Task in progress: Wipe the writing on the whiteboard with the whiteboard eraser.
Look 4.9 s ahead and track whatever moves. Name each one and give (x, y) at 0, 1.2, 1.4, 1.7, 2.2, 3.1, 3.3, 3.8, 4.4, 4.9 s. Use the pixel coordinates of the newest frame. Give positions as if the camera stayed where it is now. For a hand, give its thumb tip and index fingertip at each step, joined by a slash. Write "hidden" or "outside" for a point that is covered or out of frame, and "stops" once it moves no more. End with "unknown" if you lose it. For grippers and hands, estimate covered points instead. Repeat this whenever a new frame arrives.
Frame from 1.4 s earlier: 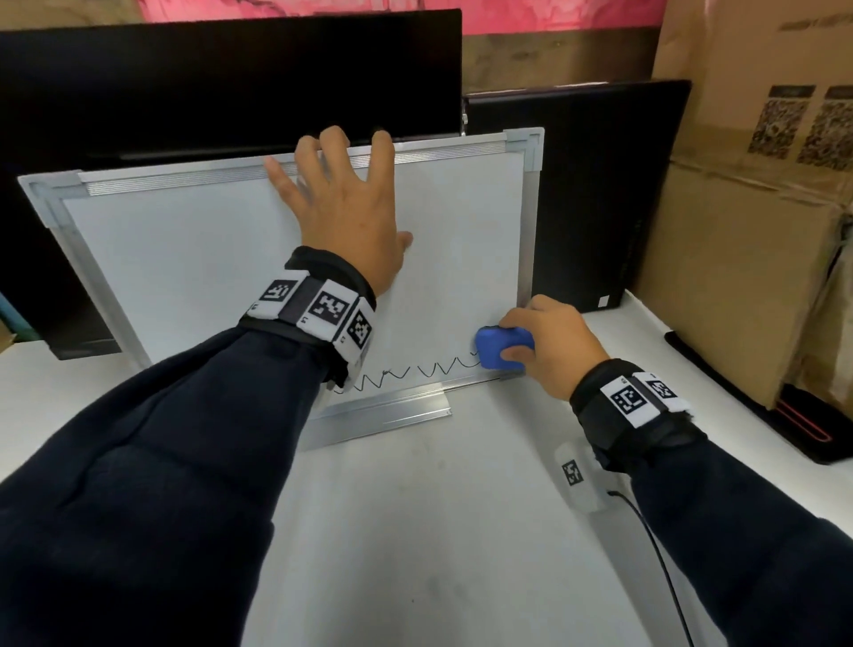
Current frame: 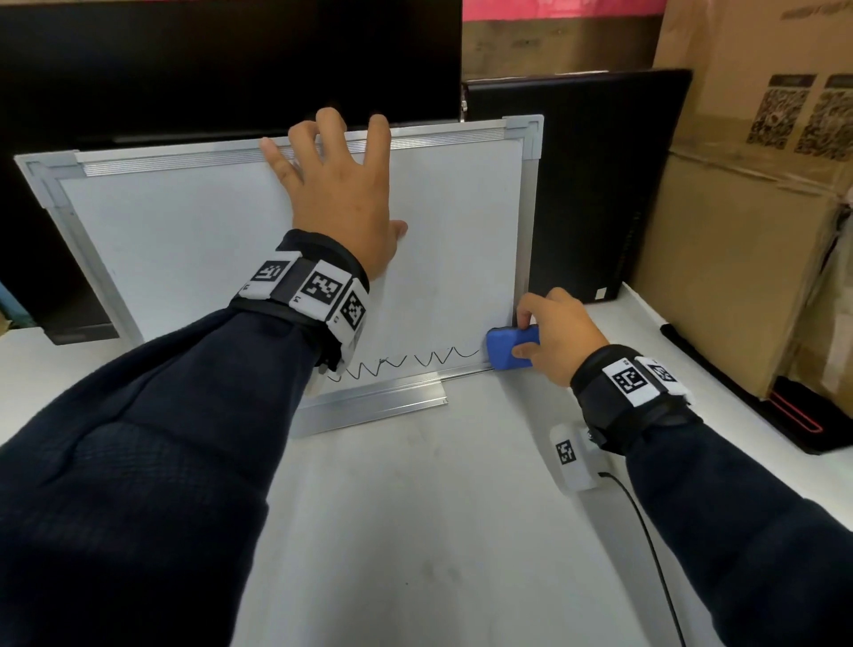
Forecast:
blue whiteboard eraser: (516, 347) (500, 346) (504, 344) (449, 358) (438, 361) (357, 371) (369, 370) (350, 375) (288, 390) (377, 371)
left hand: (403, 222)/(368, 126) (396, 225)/(366, 126) (396, 224)/(367, 124) (394, 226)/(369, 125) (259, 224)/(187, 130) (187, 332)/(48, 281) (196, 333)/(69, 277) (188, 334)/(81, 267) stops
right hand: (518, 349)/(523, 330) (502, 346)/(509, 328) (506, 343)/(511, 326) (454, 354)/(454, 338) (441, 362)/(444, 346) (371, 366)/(367, 352) (380, 365)/(374, 351) (361, 368)/(358, 356) (306, 392)/(287, 368) (393, 369)/(378, 355)

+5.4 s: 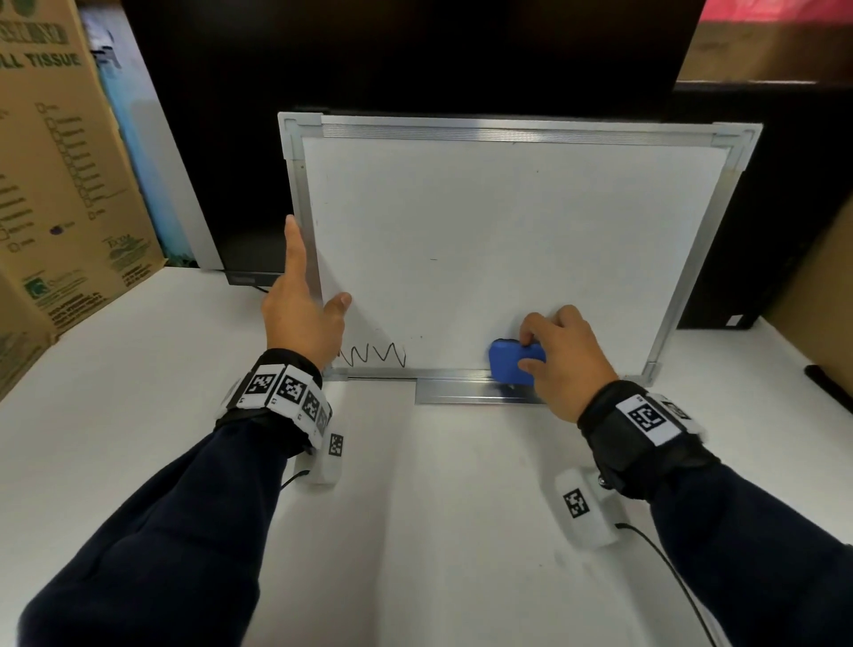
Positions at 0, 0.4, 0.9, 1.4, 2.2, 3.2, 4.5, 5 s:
blue whiteboard eraser: (521, 363) (428, 358) (568, 360) (554, 357) (388, 355) (410, 354) (414, 358) (365, 342)
left hand: (344, 294)/(280, 219) (344, 294)/(281, 219) (343, 295)/(281, 220) (346, 295)/(282, 218) (302, 276)/(288, 218) (319, 281)/(303, 218) stops
right hand: (532, 364)/(526, 348) (445, 357)/(429, 337) (580, 360)/(576, 347) (560, 352)/(577, 340) (391, 345)/(408, 327) (446, 376)/(406, 349) (456, 395)/(411, 365) (396, 369)/(360, 339)

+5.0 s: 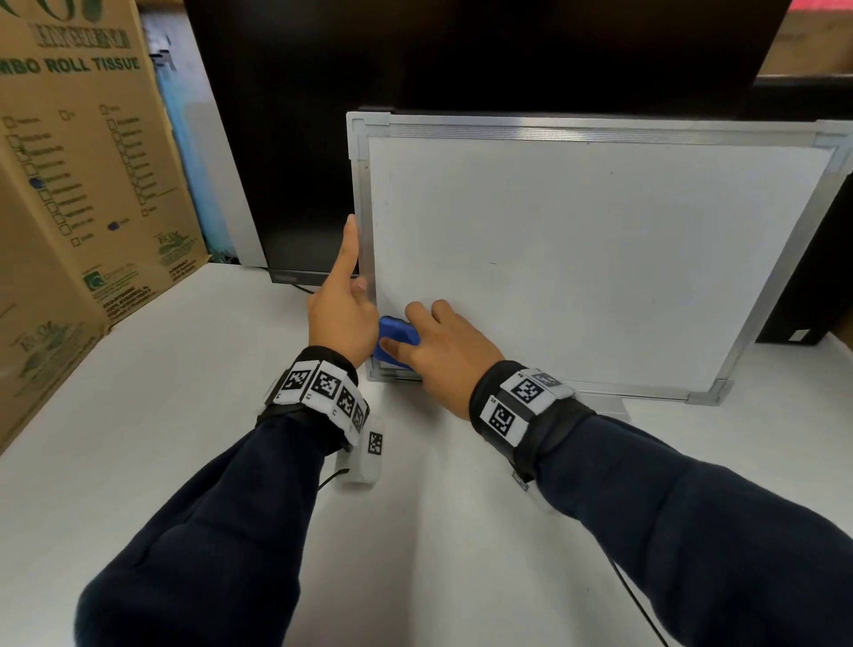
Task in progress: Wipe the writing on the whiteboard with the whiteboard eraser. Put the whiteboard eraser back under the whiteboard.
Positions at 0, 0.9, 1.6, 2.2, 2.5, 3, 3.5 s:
blue whiteboard eraser: (404, 344) (487, 337) (549, 386) (561, 396) (563, 397) (577, 397) (577, 397)
left hand: (357, 286)/(344, 217) (360, 281)/(345, 217) (360, 288)/(343, 218) (433, 294)/(442, 258) (494, 332)/(517, 324) (548, 359)/(563, 360) (553, 352)/(563, 355)
right hand: (434, 373)/(399, 341) (521, 366)/(479, 332) (563, 415)/(535, 366) (583, 399)/(549, 384) (578, 398)/(554, 382) (631, 414)/(615, 387) (632, 401)/(640, 406)

